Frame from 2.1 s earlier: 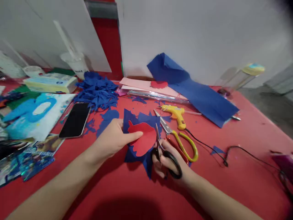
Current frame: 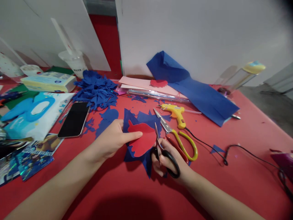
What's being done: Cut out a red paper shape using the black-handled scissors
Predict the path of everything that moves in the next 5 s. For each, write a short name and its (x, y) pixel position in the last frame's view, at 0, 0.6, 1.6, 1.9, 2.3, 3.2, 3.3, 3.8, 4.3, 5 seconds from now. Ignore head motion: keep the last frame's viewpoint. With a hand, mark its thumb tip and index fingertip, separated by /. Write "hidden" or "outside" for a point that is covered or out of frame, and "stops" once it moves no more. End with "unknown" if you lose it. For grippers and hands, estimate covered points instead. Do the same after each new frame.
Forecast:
black-handled scissors: (162, 152) (170, 143) (171, 148) (172, 148) (171, 144) (155, 158) (155, 157) (155, 154) (155, 152) (158, 151)
red paper shape with blue paper backing: (143, 138) (143, 148) (150, 148) (151, 149) (141, 139) (135, 132) (136, 133) (138, 137) (139, 136) (141, 136)
left hand: (144, 133)/(144, 132) (145, 142)/(148, 135) (159, 143)/(155, 144) (156, 144)/(154, 146) (145, 135)/(145, 137) (140, 128)/(137, 128) (141, 130)/(138, 131) (144, 133)/(142, 134) (144, 132)/(144, 132) (145, 132)/(145, 131)
right hand: (160, 157)/(158, 151) (161, 143)/(168, 135) (159, 148)/(169, 140) (158, 147)/(168, 138) (159, 142)/(167, 137) (153, 165)/(145, 157) (152, 162)/(146, 156) (154, 158)/(148, 155) (155, 156)/(148, 153) (158, 154)/(150, 153)

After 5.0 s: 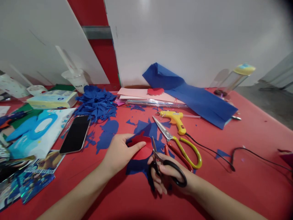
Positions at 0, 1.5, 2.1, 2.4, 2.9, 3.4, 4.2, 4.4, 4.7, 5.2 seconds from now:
red paper shape with blue paper backing: (141, 147) (142, 149) (143, 148) (144, 148) (145, 150) (145, 150) (144, 151) (144, 152) (143, 152) (141, 153)
left hand: (145, 142)/(145, 141) (147, 144)/(145, 146) (146, 142)/(145, 144) (147, 142)/(146, 143) (150, 143)/(148, 143) (150, 143)/(149, 144) (150, 145)/(149, 145) (150, 146)/(149, 145) (150, 146)/(149, 145) (149, 147)/(147, 147)
right hand: (160, 165)/(152, 164) (160, 165)/(153, 167) (156, 165)/(152, 165) (156, 165)/(153, 165) (155, 164)/(154, 165) (154, 164)/(154, 164) (155, 165)/(154, 166) (155, 165)/(155, 167) (155, 166)/(154, 166) (156, 169)/(154, 171)

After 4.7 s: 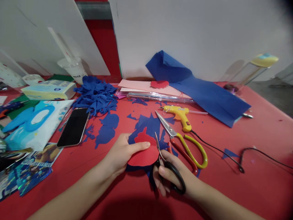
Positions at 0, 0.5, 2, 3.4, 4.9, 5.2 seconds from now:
black-handled scissors: (163, 161) (162, 161) (173, 157) (183, 149) (164, 163) (164, 161)
red paper shape with blue paper backing: (144, 150) (142, 151) (139, 147) (155, 154) (144, 143) (144, 145)
left hand: (152, 143)/(151, 143) (151, 145)/(149, 145) (147, 143)/(143, 144) (160, 150)/(159, 148) (147, 138)/(146, 142) (148, 140)/(148, 143)
right hand: (158, 166)/(156, 165) (158, 170)/(155, 171) (161, 157)/(165, 148) (167, 147)/(175, 141) (160, 168)/(155, 165) (160, 168)/(156, 165)

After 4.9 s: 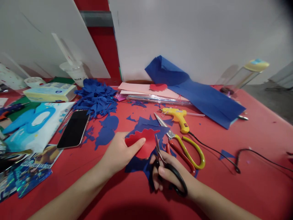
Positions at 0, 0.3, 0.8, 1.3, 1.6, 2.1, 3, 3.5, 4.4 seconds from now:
black-handled scissors: (163, 163) (162, 161) (163, 161) (163, 160) (163, 160) (164, 160) (164, 160) (163, 161) (166, 156)
left hand: (146, 139)/(145, 143) (147, 141)/(147, 143) (148, 140)/(148, 145) (148, 141)/(147, 148) (149, 142)/(149, 151) (151, 144)/(150, 154) (153, 144)/(151, 152) (151, 145)/(151, 150) (146, 137)/(145, 144)
right hand: (158, 168)/(154, 165) (158, 168)/(155, 165) (160, 166)/(155, 165) (159, 165)/(156, 165) (157, 164)/(156, 164) (157, 163)/(154, 163) (156, 163)/(154, 164) (156, 164)/(155, 164) (158, 159)/(158, 156)

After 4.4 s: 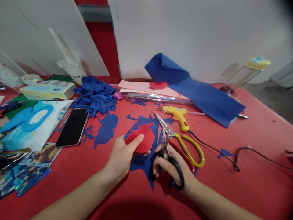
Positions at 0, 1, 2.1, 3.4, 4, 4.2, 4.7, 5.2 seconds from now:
black-handled scissors: (166, 155) (172, 156) (157, 167) (153, 159) (157, 158) (160, 159) (162, 160) (164, 161)
red paper shape with blue paper backing: (141, 138) (150, 161) (130, 141) (126, 139) (137, 152) (139, 156) (143, 157) (142, 159)
left hand: (146, 135)/(145, 143) (156, 149)/(155, 144) (137, 129)/(134, 127) (134, 126)/(131, 123) (145, 138)/(137, 136) (146, 142)/(141, 139) (148, 140)/(141, 140) (148, 141)/(135, 145)
right hand: (158, 158)/(158, 154) (158, 157)/(162, 151) (151, 185)/(153, 163) (153, 170)/(155, 162) (159, 167)/(158, 161) (160, 166)/(158, 161) (168, 170)/(160, 164) (169, 169)/(161, 165)

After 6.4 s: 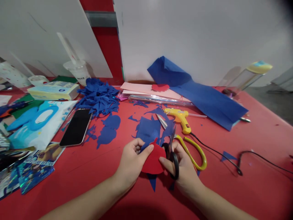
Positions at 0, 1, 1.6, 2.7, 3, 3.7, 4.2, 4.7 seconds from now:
black-handled scissors: (172, 154) (168, 152) (159, 155) (160, 161) (161, 164) (165, 165) stops
red paper shape with blue paper backing: (153, 158) (149, 157) (133, 140) (137, 157) (139, 159) (144, 165) stops
left hand: (156, 145)/(145, 153) (152, 141)/(150, 143) (136, 127)/(132, 128) (145, 139)/(138, 134) (146, 139)/(139, 132) (152, 144)/(142, 134) (151, 145)/(144, 140) (151, 146)/(146, 145)
right hand: (158, 157)/(172, 155) (158, 159)/(170, 157) (167, 159)/(161, 166) (166, 170)/(163, 165) (165, 175)/(162, 167) (173, 173)/(164, 167) (168, 172)/(164, 166) (163, 173)/(163, 167)

